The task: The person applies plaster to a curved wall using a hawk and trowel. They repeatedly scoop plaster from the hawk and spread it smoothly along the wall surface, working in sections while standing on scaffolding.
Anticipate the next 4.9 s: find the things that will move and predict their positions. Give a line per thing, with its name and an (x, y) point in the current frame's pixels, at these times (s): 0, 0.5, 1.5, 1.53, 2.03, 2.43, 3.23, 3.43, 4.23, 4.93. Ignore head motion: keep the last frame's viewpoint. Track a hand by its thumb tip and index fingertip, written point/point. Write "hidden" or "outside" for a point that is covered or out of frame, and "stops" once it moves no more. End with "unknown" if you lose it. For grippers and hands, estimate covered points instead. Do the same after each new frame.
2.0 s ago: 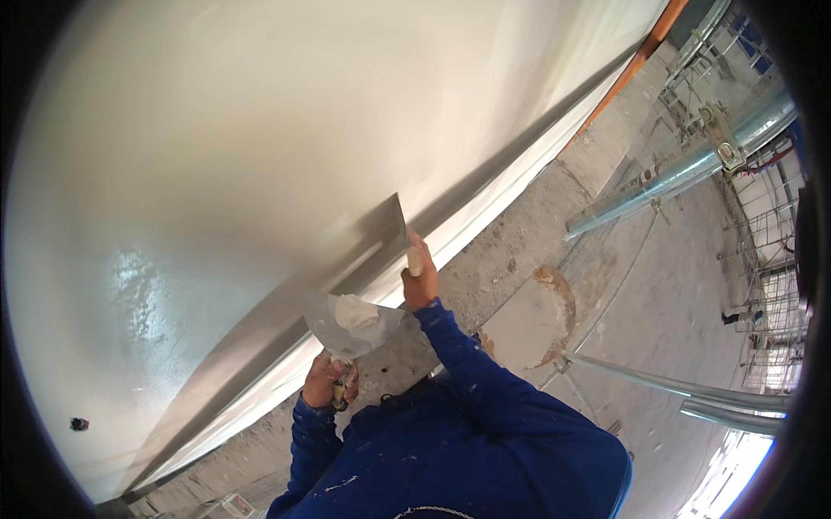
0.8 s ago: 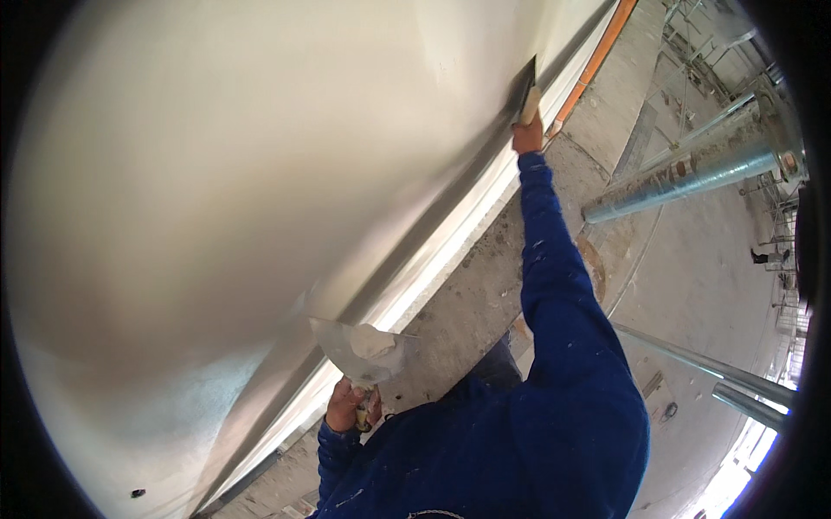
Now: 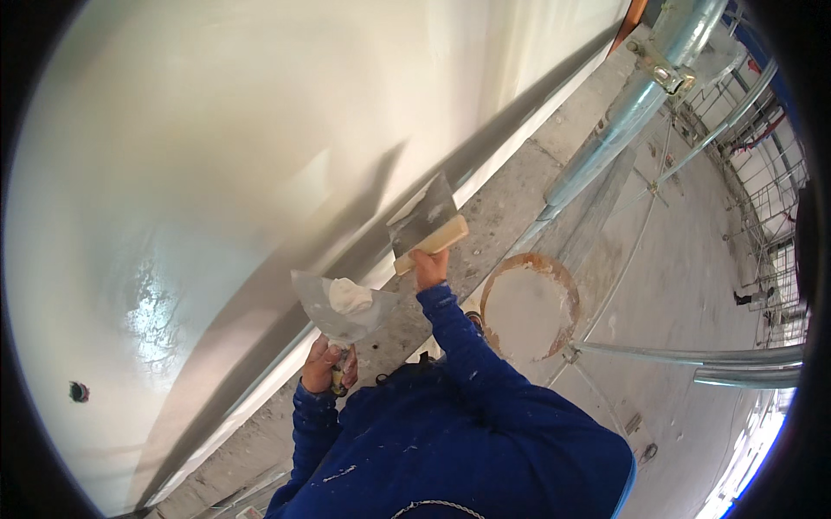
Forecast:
wide skimming blade with wooden grip: (426, 223) (480, 266) (421, 296) (418, 297) (504, 154) (564, 21) (522, 19) (470, 32) (472, 257) (562, 46)
putty knife with yellow-black handle: (340, 318) (376, 313) (362, 309) (364, 310) (364, 315) (350, 292) (366, 284) (361, 290) (362, 286) (357, 279)
left hand: (333, 346)/(348, 331) (361, 347)/(375, 340) (353, 321)/(353, 290) (352, 321)/(353, 289) (366, 334)/(358, 316) (346, 327)/(338, 308) (361, 321)/(356, 295) (354, 324)/(348, 309) (343, 336)/(363, 317) (350, 310)/(366, 303)
right hand: (414, 252)/(422, 236) (468, 310)/(478, 281) (442, 311)/(428, 292) (439, 312)/(426, 294) (512, 178)/(507, 169) (556, 32)/(564, 31) (506, 46)/(515, 35) (451, 73)/(468, 45) (444, 298)/(433, 261) (552, 64)/(558, 56)

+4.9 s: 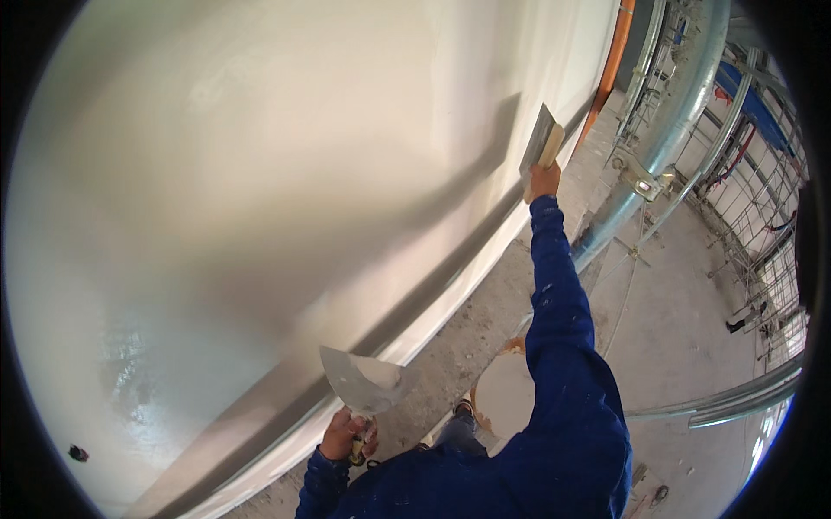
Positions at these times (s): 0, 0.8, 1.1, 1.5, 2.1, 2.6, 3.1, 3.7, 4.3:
wide skimming blade with wooden grip: (541, 147) (478, 163) (399, 229) (461, 364) (406, 409) (528, 174) (546, 99) (522, 95) (404, 150)
putty knife with yellow-black handle: (364, 388) (361, 393) (341, 404) (356, 412) (368, 392) (356, 387) (361, 370) (370, 372) (338, 386)
left hand: (360, 416)/(371, 408) (360, 420)/(370, 412) (335, 433)/(347, 419) (351, 448)/(364, 432) (351, 399)/(358, 377) (353, 416)/(347, 394) (357, 406)/(349, 384) (365, 405)/(359, 384) (352, 409)/(354, 411)
right hand: (533, 165)/(538, 156) (467, 200)/(482, 160) (398, 278)/(403, 225) (461, 403)/(461, 391) (428, 415)/(413, 400) (524, 193)/(526, 188) (540, 109)/(549, 101) (511, 115)/(520, 103) (397, 197)/(416, 145)

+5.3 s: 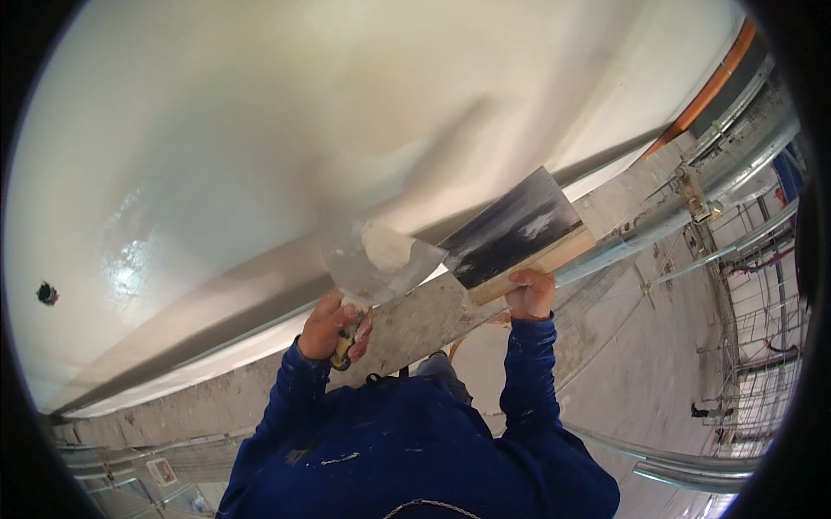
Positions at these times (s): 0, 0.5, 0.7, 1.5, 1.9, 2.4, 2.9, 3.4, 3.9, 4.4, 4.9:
wide skimming blade with wooden grip: (517, 236) (596, 153) (626, 120) (625, 92) (597, 81) (502, 91) (497, 289) (448, 308) (548, 205) (643, 88) (627, 81)
putty knife with yellow-black handle: (374, 270) (366, 282) (375, 281) (379, 275) (382, 291) (347, 304) (361, 300) (375, 279) (393, 275) (377, 281) (386, 280)
left hand: (351, 305)/(370, 289) (352, 313)/(365, 306) (362, 310)/(372, 303) (365, 306)/(376, 302) (367, 320)/(379, 314) (330, 338)/(346, 328) (339, 339)/(358, 329) (356, 318)/(365, 296) (365, 299)/(383, 270) (362, 306)/(368, 279) (369, 308)/(378, 277)
right hand: (520, 277)/(523, 269) (593, 176)/(596, 167) (619, 128)/(624, 122) (616, 101)/(626, 91) (579, 103)/(599, 84) (483, 134)/(503, 95) (471, 329)/(484, 302) (468, 324)/(462, 313) (563, 232)/(558, 226) (638, 93)/(644, 93) (618, 84)/(627, 76)

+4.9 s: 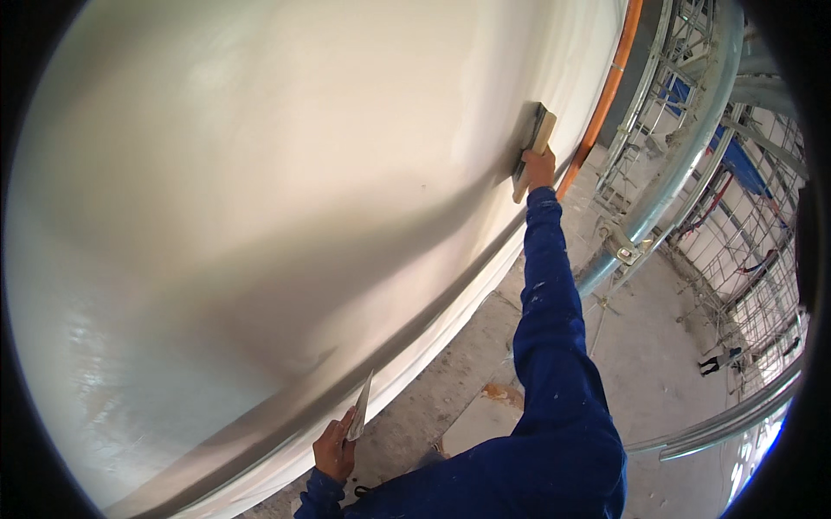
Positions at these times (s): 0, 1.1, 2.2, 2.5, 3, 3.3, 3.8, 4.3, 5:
wide skimming blade with wooden grip: (534, 145) (442, 362) (513, 266) (556, 152) (549, 124) (525, 133) (386, 220) (465, 439) (540, 210)
putty knife with yellow-black handle: (360, 410) (316, 444) (363, 422) (357, 422) (355, 412) (361, 418) (322, 435) (357, 451) (346, 447)
left hand: (352, 437)/(352, 411) (317, 478)/(330, 478) (346, 448)/(354, 420) (352, 448)/(349, 422) (353, 438)/(349, 412) (357, 441)/(354, 415) (329, 459)/(327, 444) (346, 492)/(364, 479) (346, 479)/(358, 467)
right hand: (526, 153)/(532, 140) (456, 412)/(456, 385) (532, 281)/(529, 276) (555, 154)/(558, 150) (544, 125)/(545, 115) (516, 139)/(522, 124) (370, 276)/(376, 221) (440, 457)/(438, 435) (530, 231)/(533, 221)

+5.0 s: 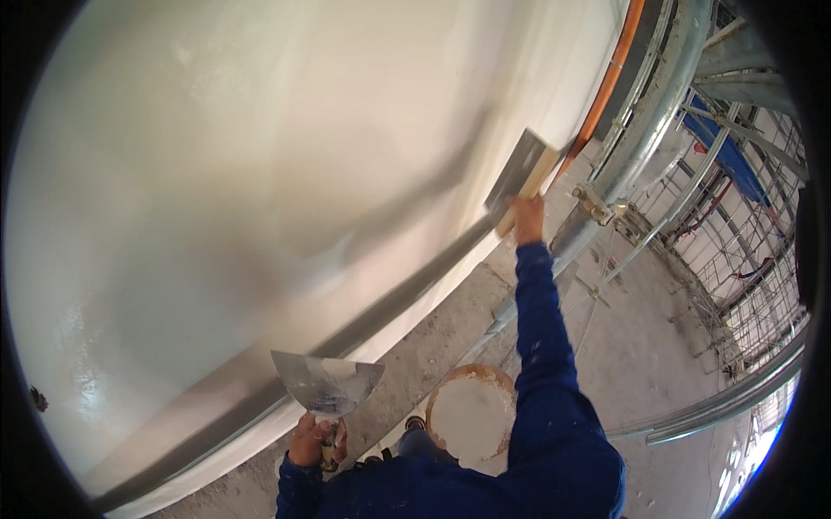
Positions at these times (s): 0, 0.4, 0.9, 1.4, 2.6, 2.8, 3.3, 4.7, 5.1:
wide skimming blade with wooden grip: (522, 179) (535, 107) (498, 117) (353, 183) (378, 404) (375, 402) (462, 299) (467, 244) (443, 261)
putty knife with yellow-black handle: (327, 391) (335, 368) (340, 370) (313, 390) (354, 387) (349, 384) (319, 390) stops
left hand: (325, 422)/(338, 413) (334, 400)/(339, 404) (336, 401)/(338, 399) (309, 421)/(319, 431) (334, 398)/(346, 372) (323, 395)/(343, 371) (315, 413)/(313, 390) (325, 397)/(322, 401) (325, 400)/(323, 403)
right hand: (511, 198)/(516, 190) (525, 120)/(537, 101) (479, 144)/(500, 115) (345, 238)/(358, 170) (403, 415)/(387, 405) (397, 415)/(382, 406) (456, 319)/(460, 312) (461, 259)/(467, 251) (436, 277)/(443, 267)

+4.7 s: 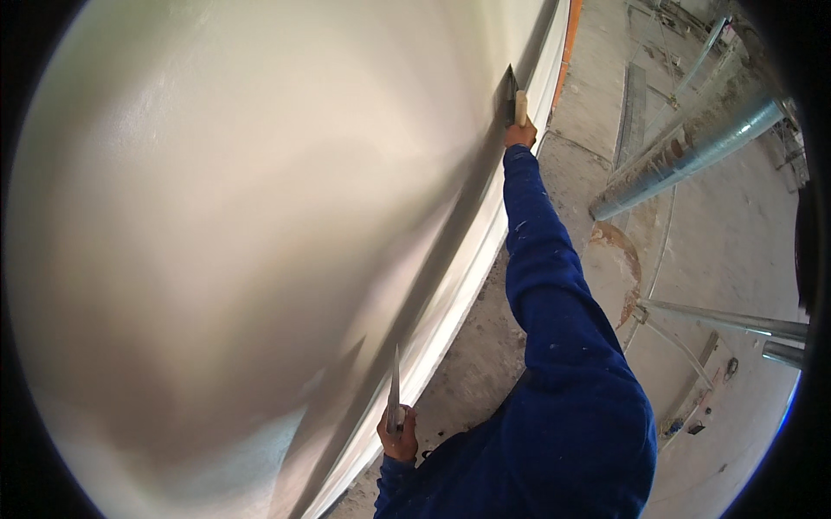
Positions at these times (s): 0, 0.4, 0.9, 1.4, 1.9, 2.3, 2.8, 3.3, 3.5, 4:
wide skimming blade with wooden grip: (515, 104) (494, 141) (455, 213) (466, 299) (526, 411) (464, 406) (530, 236) (502, 161) (500, 151) (491, 164)
putty knife with yellow-black handle: (395, 393) (394, 401) (386, 418) (366, 435) (417, 457) (414, 442) (393, 422) (392, 415) stops
left hand: (410, 409)/(409, 410) (411, 415)/(411, 415) (405, 429)/(401, 423) (392, 456)/(406, 455) (403, 486)/(428, 465) (394, 447)/(390, 441) (401, 440)/(386, 422) stops
right hand: (516, 127)/(519, 112) (494, 166)/(498, 147) (453, 245)/(458, 215) (453, 323)/(457, 313) (505, 425)/(483, 414) (495, 417)/(477, 398) (523, 261)/(528, 248) (494, 184)/(505, 168) (498, 181)/(506, 160) (485, 193)/(490, 173)

